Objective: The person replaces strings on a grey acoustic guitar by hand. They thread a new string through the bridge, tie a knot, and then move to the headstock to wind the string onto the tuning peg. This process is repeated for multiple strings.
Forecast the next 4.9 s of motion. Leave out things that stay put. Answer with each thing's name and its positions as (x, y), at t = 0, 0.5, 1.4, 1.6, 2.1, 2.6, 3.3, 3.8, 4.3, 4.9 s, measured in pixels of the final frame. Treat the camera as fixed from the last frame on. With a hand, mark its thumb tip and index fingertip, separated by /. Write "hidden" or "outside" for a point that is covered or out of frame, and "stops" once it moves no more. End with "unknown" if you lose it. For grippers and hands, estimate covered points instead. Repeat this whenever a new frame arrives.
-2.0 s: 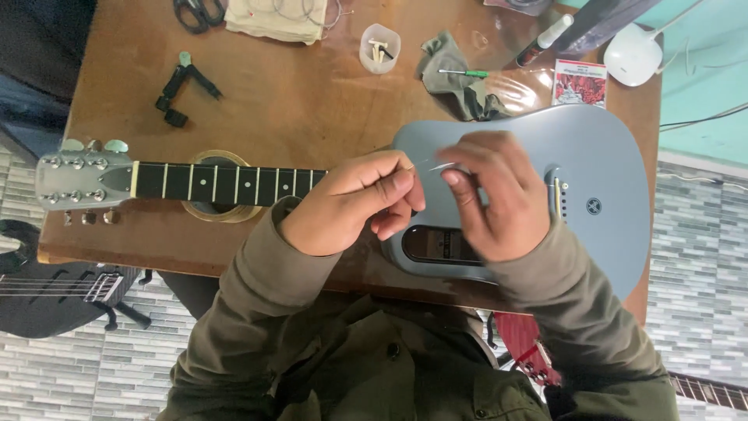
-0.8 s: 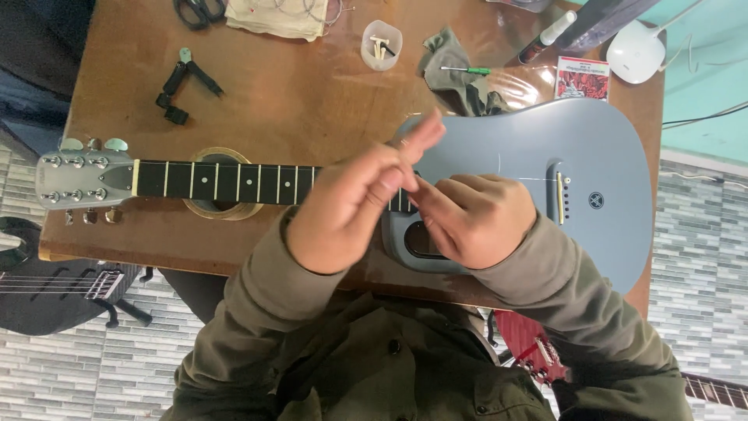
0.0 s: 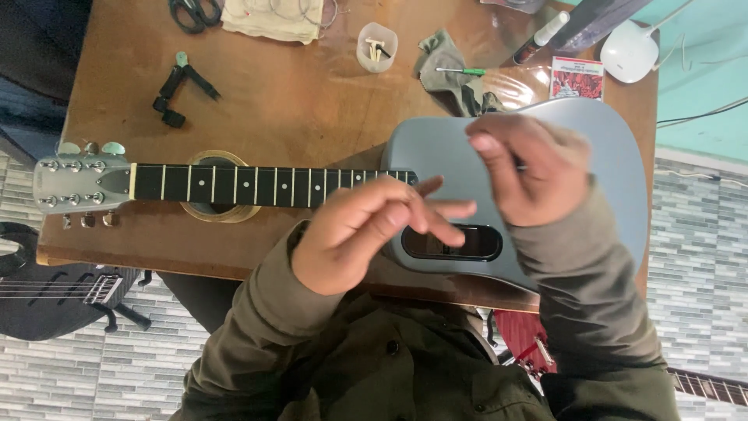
coiled thin guitar string: (432, 196) (434, 175) (433, 191) (429, 179) (429, 176) (426, 166) (434, 167) (427, 164) (428, 153) (436, 164)
left hand: (406, 216)/(422, 235) (425, 209)/(448, 166) (421, 197)/(438, 221) (406, 165)/(424, 186) (420, 192)/(422, 183) (409, 163)/(396, 141) (408, 184)/(403, 202) (412, 167)/(399, 163) (402, 148)/(404, 140) (421, 191)/(421, 184)
right hand: (475, 136)/(471, 134) (433, 210)/(444, 223) (447, 181)/(443, 191) (444, 173)/(442, 183) (453, 153)/(444, 168) (456, 146)/(441, 155) (454, 139)/(449, 149) (450, 141)/(442, 150) (464, 131)/(450, 139) (456, 128)/(449, 136)

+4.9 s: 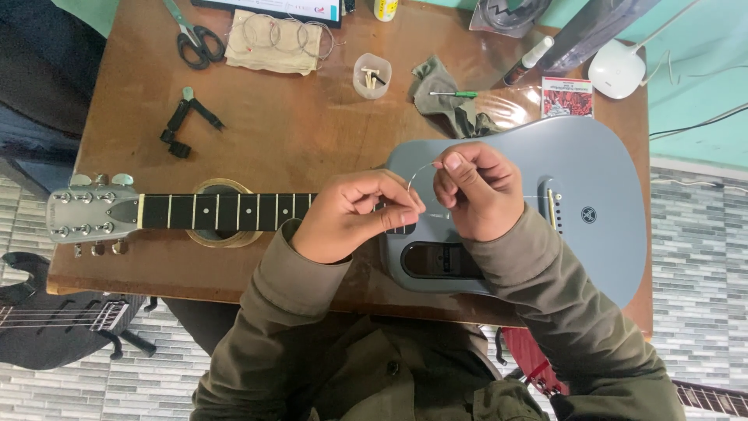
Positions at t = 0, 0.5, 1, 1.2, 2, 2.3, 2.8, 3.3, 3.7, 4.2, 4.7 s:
coiled thin guitar string: (430, 189) (417, 185) (425, 183) (423, 183) (409, 194) (414, 187) (426, 179) (427, 192) (414, 179) (397, 176) (400, 183)
left hand: (415, 216)/(415, 210) (400, 187)/(381, 185) (398, 200)/(398, 188) (393, 209)/(395, 200) (383, 180)/(396, 183) (390, 189)/(405, 184) (405, 209)/(411, 189) (421, 228)/(424, 218) (403, 201)/(399, 197) (372, 178)/(364, 184) (375, 196)/(374, 187)
right hand: (448, 154)/(442, 162) (446, 162)/(437, 168) (455, 154)/(446, 159) (451, 158)/(444, 162) (427, 175)/(420, 183) (439, 169)/(427, 178) (457, 150)/(445, 156) (443, 158)/(432, 164) (447, 161)/(445, 165) (442, 168)/(443, 170) (430, 174)/(424, 168)

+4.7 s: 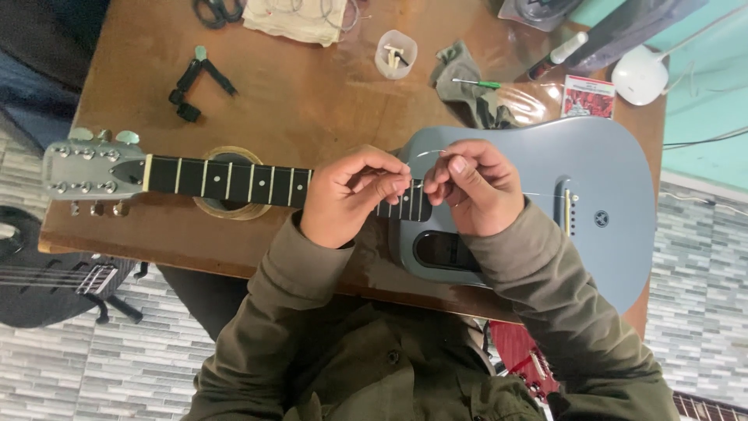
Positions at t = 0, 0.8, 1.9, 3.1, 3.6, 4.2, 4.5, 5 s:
coiled thin guitar string: (425, 167) (332, 104) (242, 81) outside outside outside outside outside
black string winder: (196, 75) (196, 75) (196, 75) (196, 75) (196, 75) (196, 75) (196, 75) (194, 91)
left hand: (401, 178)/(400, 169) (297, 166)/(305, 156) (262, 213)/(258, 188) (250, 208)/(249, 186) (250, 209)/(250, 185) (243, 210)/(250, 184) (243, 207)/(244, 185) (140, 201)/(67, 195)
right hand: (456, 161)/(449, 154) (362, 84)/(371, 87) (247, 74)/(254, 74) outside outside outside outside (207, 91)/(181, 75)

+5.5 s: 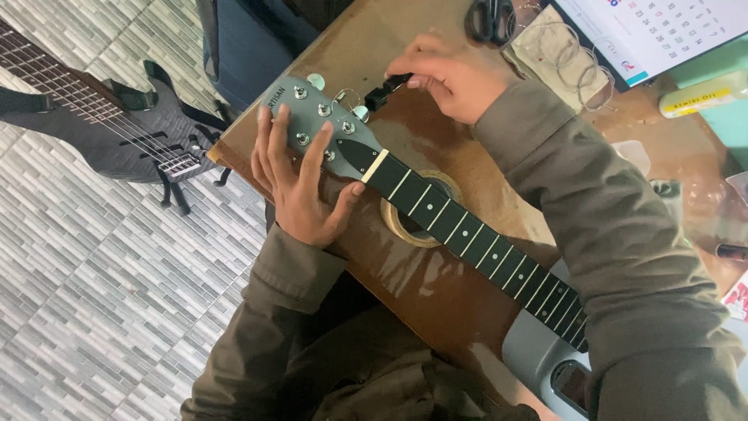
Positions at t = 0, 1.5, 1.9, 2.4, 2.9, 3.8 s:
black string winder: (392, 85) (373, 83) (369, 93) (360, 82) (380, 95) (373, 98)
right hand: (428, 75)/(392, 72) (371, 84)/(368, 81) (373, 88)/(372, 88) (370, 71)/(362, 68) (391, 91)/(381, 87) (381, 93)/(372, 102)

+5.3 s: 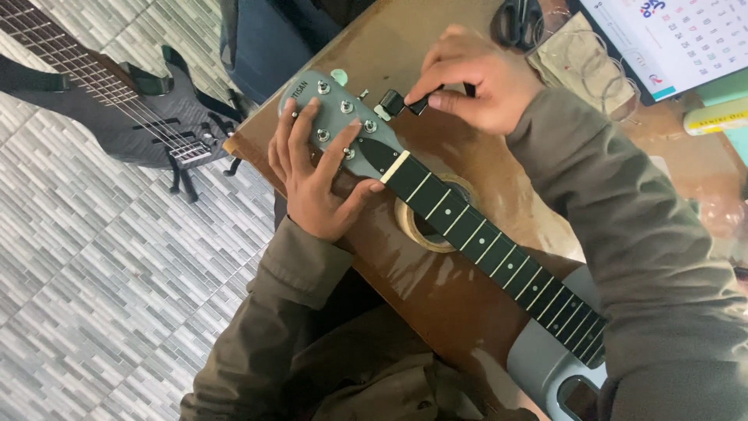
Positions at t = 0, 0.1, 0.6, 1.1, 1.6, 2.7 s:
black string winder: (411, 103) (411, 103) (397, 84) (408, 108) (413, 108) (410, 91)
right hand: (426, 96)/(411, 99) (423, 98)/(410, 100) (404, 83)/(389, 77) (425, 106)/(410, 101) (432, 110)/(419, 102) (422, 92)/(408, 89)

